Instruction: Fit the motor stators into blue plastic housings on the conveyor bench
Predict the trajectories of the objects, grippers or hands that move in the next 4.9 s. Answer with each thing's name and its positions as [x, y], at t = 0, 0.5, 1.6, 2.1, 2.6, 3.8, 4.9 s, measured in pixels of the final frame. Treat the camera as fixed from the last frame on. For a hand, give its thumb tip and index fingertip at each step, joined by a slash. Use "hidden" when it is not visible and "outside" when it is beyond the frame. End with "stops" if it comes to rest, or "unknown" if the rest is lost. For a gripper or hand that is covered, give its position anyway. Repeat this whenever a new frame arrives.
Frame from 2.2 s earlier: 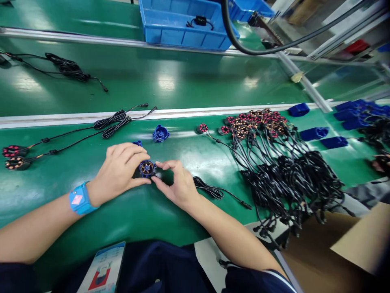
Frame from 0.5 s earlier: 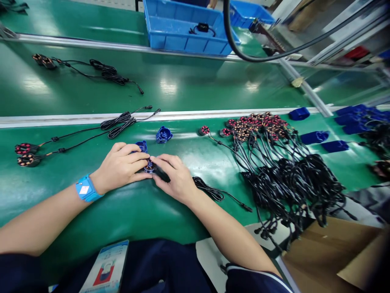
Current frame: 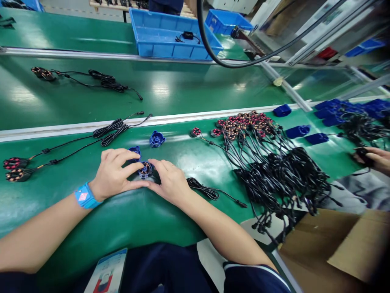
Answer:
right hand: [141, 182]/[149, 161] [148, 175]/[145, 169] [152, 173]/[152, 174] [152, 174]/[153, 174] [152, 174]/[152, 173] [148, 173]/[143, 164] [140, 177]/[144, 158]

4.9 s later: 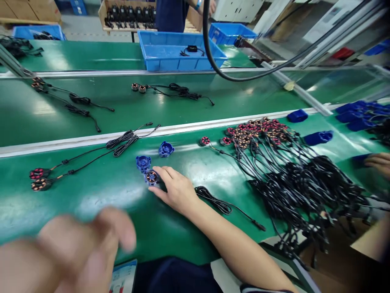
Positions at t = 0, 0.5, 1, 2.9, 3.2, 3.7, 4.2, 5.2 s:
blue housing with copper stator and cable: [152, 177] [173, 182] stops
blue plastic housing: [166, 149] [166, 148] hidden [157, 190] stops
pair of copper stators with cables: [139, 87] [139, 87] [139, 87] hidden [174, 116] [142, 159] [145, 161] [115, 172]
right hand: [150, 188]/[154, 168] [169, 153]/[169, 143] [169, 164]/[165, 146] unknown

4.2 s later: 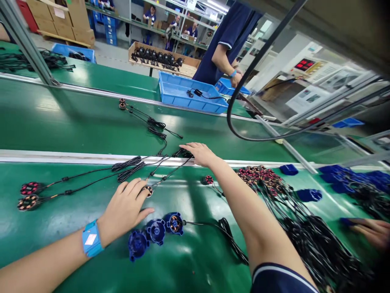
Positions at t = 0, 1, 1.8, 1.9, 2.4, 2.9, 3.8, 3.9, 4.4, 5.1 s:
pair of copper stators with cables: [147, 190] [115, 200] [108, 201] [109, 200] [109, 203] [107, 200] stops
pair of copper stators with cables: [123, 104] [123, 104] [142, 108] [144, 107] [150, 110] [189, 123] [181, 143] [163, 155] [101, 236] [100, 226]
left hand: [153, 206]/[150, 191] [108, 222]/[110, 213] [103, 225]/[107, 216] [105, 222]/[108, 215] [103, 223]/[106, 216] [151, 171]/[153, 155] [168, 149]/[170, 140] [153, 161]/[152, 150] [110, 241]/[100, 233] [38, 211]/[28, 204]
right hand: [197, 158]/[182, 147] [186, 169]/[186, 170] [179, 136]/[181, 129] [180, 136]/[182, 128] [184, 133]/[188, 131] [200, 153]/[204, 151] [241, 194]/[240, 187] [238, 193]/[236, 187] [194, 191]/[192, 186] [148, 178]/[138, 154]

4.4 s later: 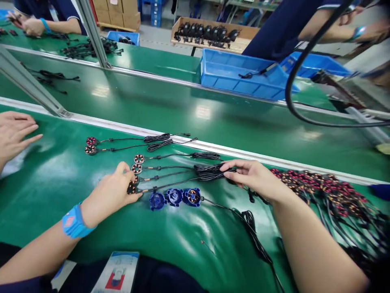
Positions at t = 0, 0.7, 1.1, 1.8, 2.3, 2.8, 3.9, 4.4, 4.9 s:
blue housing with copper stator and cable: [192, 196] [192, 196] [192, 196] [192, 196] [189, 196] outside [363, 189] stops
blue plastic housing: [174, 196] [174, 196] [174, 196] [174, 196] [174, 196] [174, 196] [174, 196] [174, 196] [186, 218]
red and copper stator pair with cables: [91, 146] [91, 147] [101, 143] [142, 143] stops
red stator with black cable: [236, 177] [236, 177] [236, 177] [236, 177] [236, 177] [236, 177] [236, 177] [236, 179] [221, 184]
left hand: [138, 192]/[131, 184] [96, 156]/[90, 150] [106, 150]/[103, 150] [144, 151]/[143, 147] [159, 233]/[186, 209] [183, 248]/[208, 220] [216, 245]/[231, 213] [192, 238]/[206, 206] [182, 261]/[194, 222]
right hand: [221, 173]/[219, 171] [174, 154]/[169, 130] [175, 143]/[169, 138] [216, 163]/[216, 147] [183, 207]/[190, 184] outside [320, 176]/[318, 175] [235, 192]/[243, 183] [219, 192]/[221, 181]

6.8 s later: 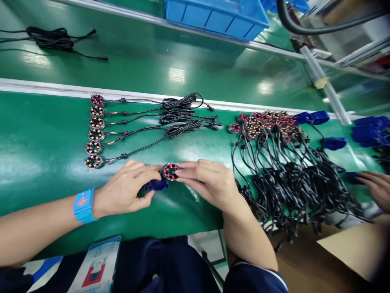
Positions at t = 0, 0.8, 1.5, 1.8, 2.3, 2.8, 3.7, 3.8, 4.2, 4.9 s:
blue plastic housing: [158, 183] [165, 180] [166, 174] [165, 176] [169, 178] [165, 173] [158, 169] stops
red stator with black cable: [171, 171] [172, 182] [175, 176] [171, 177] [173, 178] [170, 173] [163, 170] [163, 168] [161, 167] [158, 166]
left hand: [153, 189]/[160, 181] [156, 179]/[158, 179] [168, 187]/[177, 164] [165, 185]/[178, 161] [173, 183]/[172, 177] [166, 179]/[170, 170] [164, 180]/[165, 167] [162, 181]/[162, 165] [159, 179]/[155, 165] [158, 178]/[156, 160]
right hand: [179, 180]/[176, 175] [181, 188]/[175, 185] [183, 183]/[178, 179] [181, 183]/[174, 179] [190, 172]/[180, 166] [189, 165]/[184, 161] [183, 162]/[182, 159] [180, 164]/[180, 166] [163, 169]/[170, 179] [164, 171]/[168, 166]

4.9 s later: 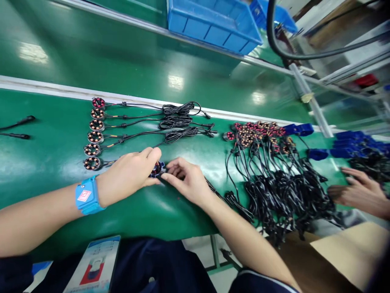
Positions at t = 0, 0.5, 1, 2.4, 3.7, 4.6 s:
blue plastic housing: [157, 169] [156, 167] [155, 169] [161, 169] [151, 166] outside
left hand: [155, 181]/[154, 163] [153, 174]/[155, 162] [152, 179]/[155, 162] [153, 180]/[161, 175] [133, 164]/[128, 146] unknown
right hand: [161, 174]/[166, 170] [164, 178]/[158, 173] [164, 176]/[158, 170] [162, 175]/[166, 173] [147, 177]/[151, 162] outside

